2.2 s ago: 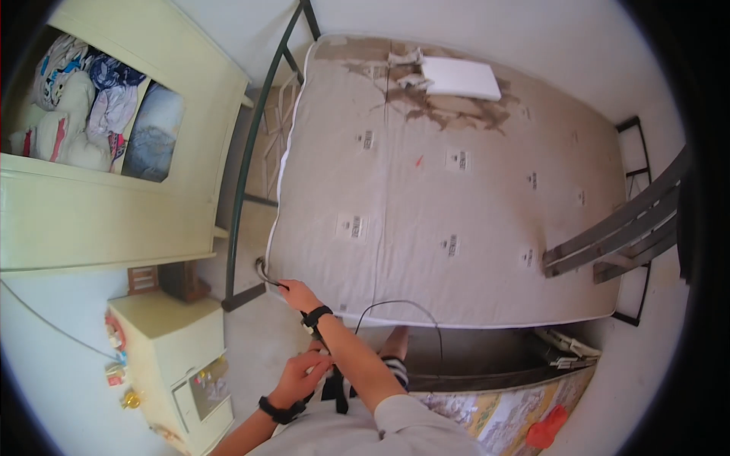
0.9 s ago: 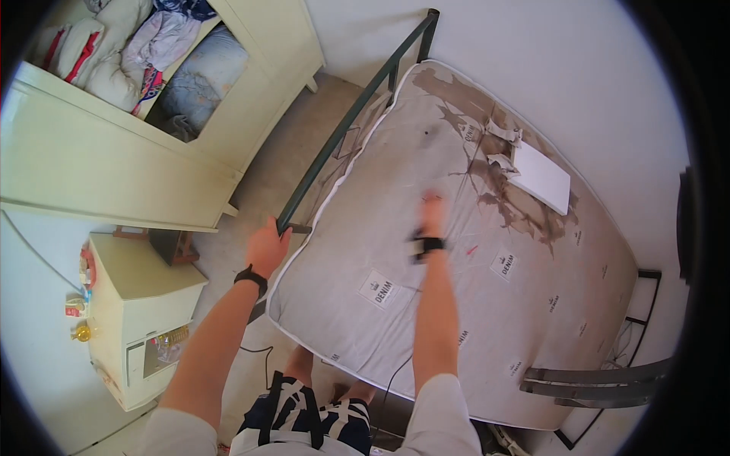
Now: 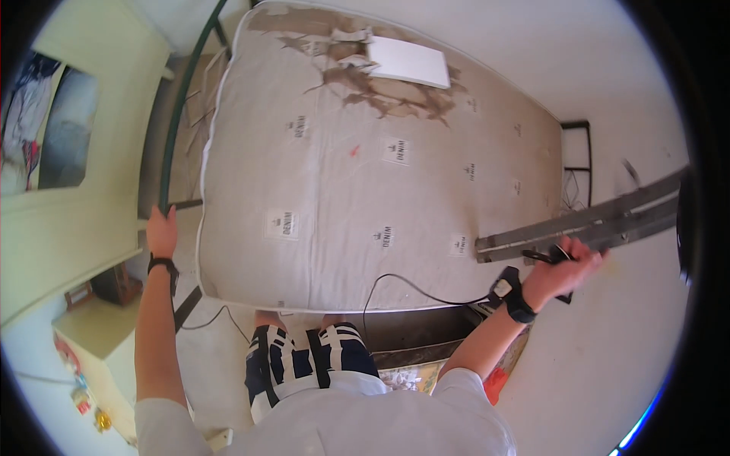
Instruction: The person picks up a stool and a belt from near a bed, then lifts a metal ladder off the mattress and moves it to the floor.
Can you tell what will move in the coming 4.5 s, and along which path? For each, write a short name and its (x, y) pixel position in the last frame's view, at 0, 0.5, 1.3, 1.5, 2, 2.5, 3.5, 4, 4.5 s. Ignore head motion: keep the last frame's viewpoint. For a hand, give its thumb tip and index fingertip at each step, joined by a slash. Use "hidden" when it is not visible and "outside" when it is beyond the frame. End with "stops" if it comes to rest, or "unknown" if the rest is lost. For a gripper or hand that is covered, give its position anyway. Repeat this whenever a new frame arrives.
black belt with metal eyelets: (593, 234) (299, 247) (305, 276) (271, 293) (190, 362) (178, 369) (156, 358) (217, 378) (272, 358)
left hand: (176, 204)/(164, 206) (188, 196)/(178, 200) (209, 210)/(191, 200) (265, 328)/(269, 309) (216, 405)/(225, 399) (164, 393)/(171, 383) (134, 362)/(136, 356) (186, 390)/(188, 385) (235, 376)/(236, 368)
right hand: (596, 252)/(600, 246) (304, 285)/(305, 269) (325, 312)/(322, 311) (301, 356)/(304, 338) (225, 414)/(231, 402) (196, 399)/(200, 390) unknown

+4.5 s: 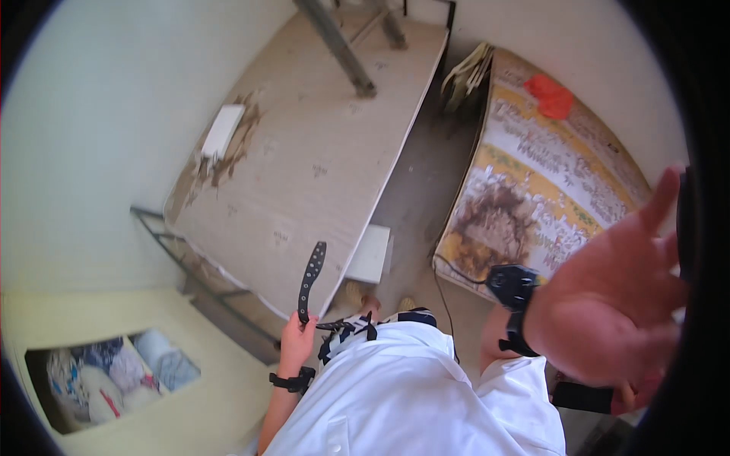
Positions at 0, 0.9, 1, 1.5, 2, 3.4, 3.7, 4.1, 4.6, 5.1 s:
black belt with metal eyelets: (309, 280) (323, 143) (321, 135) (312, 154) (335, 232) (388, 153) (436, 147) (306, 27) (452, 111) (314, 34)
left hand: (313, 321)/(309, 316) (343, 170)/(340, 163) (342, 166)/(339, 160) (334, 175)/(335, 176) (284, 232)/(286, 232) (355, 183)/(356, 184) (343, 206)/(347, 206) (335, 192)/(340, 193) (342, 202)/(345, 202) (348, 172)/(351, 172)

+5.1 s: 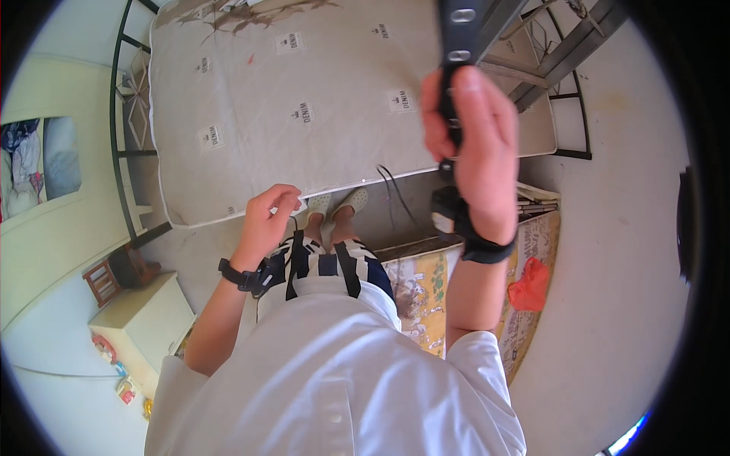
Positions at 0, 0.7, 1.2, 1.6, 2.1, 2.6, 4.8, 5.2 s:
black belt with metal eyelets: (459, 46) (491, 154) (422, 131) (547, 204) (600, 119) (502, 210) hidden (497, 183)
left hand: (292, 195)/(297, 194) (302, 183)/(306, 181) (315, 167)/(319, 168) (427, 157)/(425, 156) (467, 161)/(465, 157) (476, 167)/(475, 165) (265, 249)/(263, 247) (388, 166)/(385, 169)
right hand: (461, 75)/(430, 113) (494, 179)/(475, 196) (437, 178)/(430, 189) (560, 207)/(545, 211) (613, 145)/(598, 143) (510, 217)/(501, 228) (627, 302)/(629, 299) (495, 176)/(487, 178)

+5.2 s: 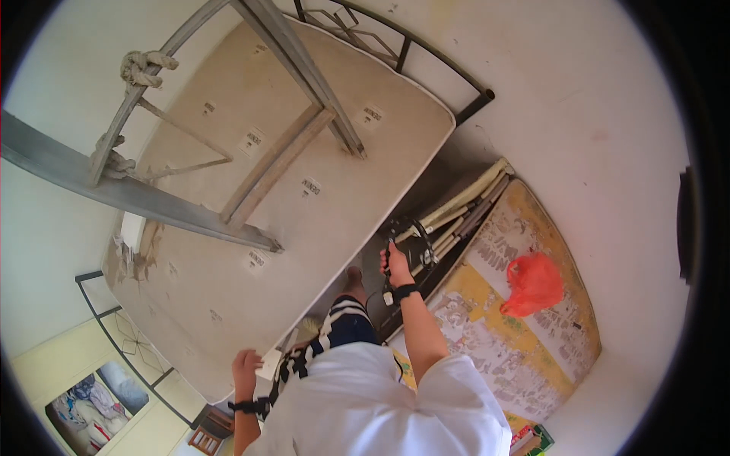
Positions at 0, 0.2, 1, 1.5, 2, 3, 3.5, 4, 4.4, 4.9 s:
black belt with metal eyelets: (411, 231) (445, 198) hidden (433, 191) (360, 160) (298, 152) (271, 166) (271, 166) (271, 166) hidden
left hand: (252, 355)/(256, 353) (265, 336)/(269, 333) (281, 395)/(285, 393) (271, 377)/(275, 375) (264, 352)/(269, 351) (299, 394)/(301, 392) (318, 406)/(322, 403) (313, 395)/(317, 392) (344, 383)/(346, 382) (319, 403)/(324, 398)
right hand: (391, 239)/(383, 252) (422, 201)/(408, 211) (598, 157)/(585, 171) (416, 195)/(406, 206) (368, 201)/(366, 216) (323, 180)/(322, 186) (363, 201)/(373, 199) (303, 298)/(307, 292) (262, 317)/(267, 309) (252, 318)/(257, 309)

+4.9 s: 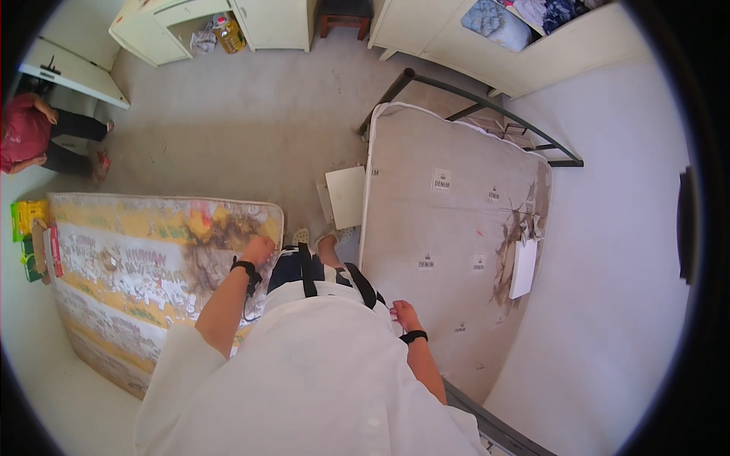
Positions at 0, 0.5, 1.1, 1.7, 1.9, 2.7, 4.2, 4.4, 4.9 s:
left hand: (271, 244)/(271, 252) (273, 223)/(274, 229) (268, 210)/(268, 216) (257, 136)/(256, 141) (266, 139)/(264, 144) (304, 91)/(300, 97) (314, 95)/(314, 94) (313, 98)/(313, 94) (359, 189)/(359, 187)
right hand: (394, 302)/(392, 303) (401, 273)/(398, 274) (406, 233)/(402, 234) (387, 223)/(381, 228) (376, 222)/(371, 228) (350, 211)/(345, 214) (182, 112)/(185, 114) (179, 115)/(182, 116) (229, 194)/(228, 191)

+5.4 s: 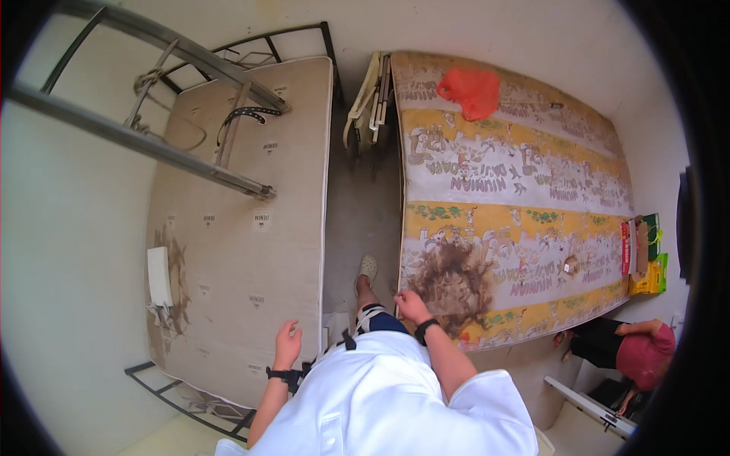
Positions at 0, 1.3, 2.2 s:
left hand: (300, 329)/(297, 322) (364, 123)/(358, 116) (348, 121)/(350, 122)
right hand: (396, 298)/(398, 294) (453, 202)/(452, 211) (415, 143)/(428, 129)

